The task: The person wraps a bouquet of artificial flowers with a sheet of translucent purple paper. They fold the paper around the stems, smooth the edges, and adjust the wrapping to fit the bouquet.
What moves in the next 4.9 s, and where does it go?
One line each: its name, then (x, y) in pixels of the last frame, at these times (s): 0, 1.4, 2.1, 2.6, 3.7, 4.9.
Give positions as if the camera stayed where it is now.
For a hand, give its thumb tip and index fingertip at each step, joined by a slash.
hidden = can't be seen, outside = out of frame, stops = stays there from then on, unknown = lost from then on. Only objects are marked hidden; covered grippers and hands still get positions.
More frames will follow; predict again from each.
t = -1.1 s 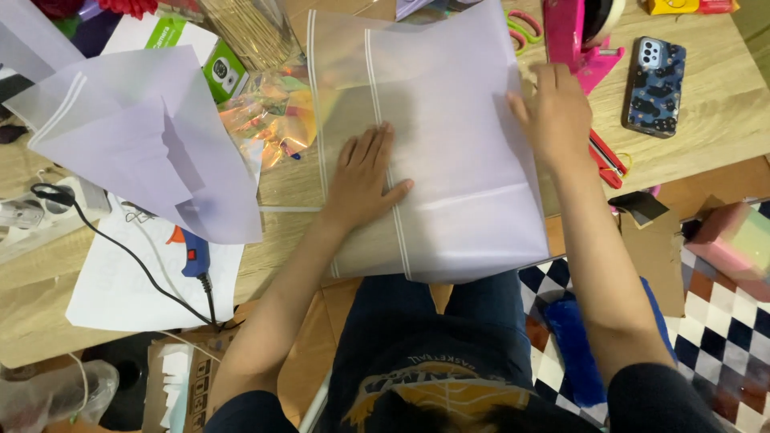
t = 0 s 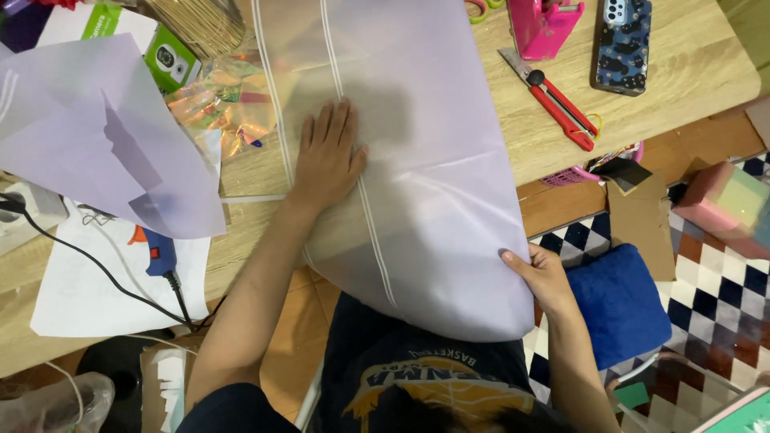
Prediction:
folded translucent purple paper with white stripes: (397, 156) (394, 156) (398, 149) (387, 138) (382, 120) (394, 150)
left hand: (367, 147)/(357, 110) (380, 153)/(345, 99) (394, 139)/(372, 91) (454, 63)/(436, 29) (439, 20)/outside (490, 69)/(448, 33)
right hand: (503, 255)/(503, 254) (498, 198)/(507, 170) (429, 144)/(456, 96) (429, 150)/(455, 102) (519, 173)/(525, 173) (509, 212)/(513, 227)

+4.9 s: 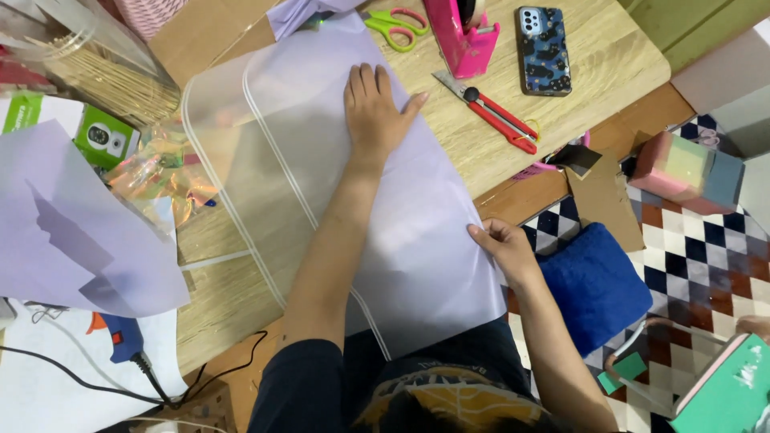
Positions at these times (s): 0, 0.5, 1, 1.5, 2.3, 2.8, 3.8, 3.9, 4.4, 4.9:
folded translucent purple paper with white stripes: (349, 186) (351, 200) (345, 188) (346, 193) (353, 203) (365, 205) (348, 201) (342, 200) (342, 172) (328, 148)
left hand: (426, 95)/(379, 68) (410, 90)/(381, 69) (407, 93)/(379, 70) (413, 96)/(378, 71) (412, 92)/(378, 67) (385, 139)/(379, 123) (327, 212)/(273, 189) (329, 212)/(275, 190) (330, 212)/(285, 187) (331, 211)/(283, 187)
right hand: (470, 227)/(476, 240) (498, 266)/(492, 268) (466, 192)/(462, 191) (436, 165)/(458, 182) (499, 260)/(499, 279) (496, 249)/(496, 264) (492, 262)/(492, 269) (498, 252)/(499, 251) (386, 115)/(392, 104) (419, 149)/(415, 136)

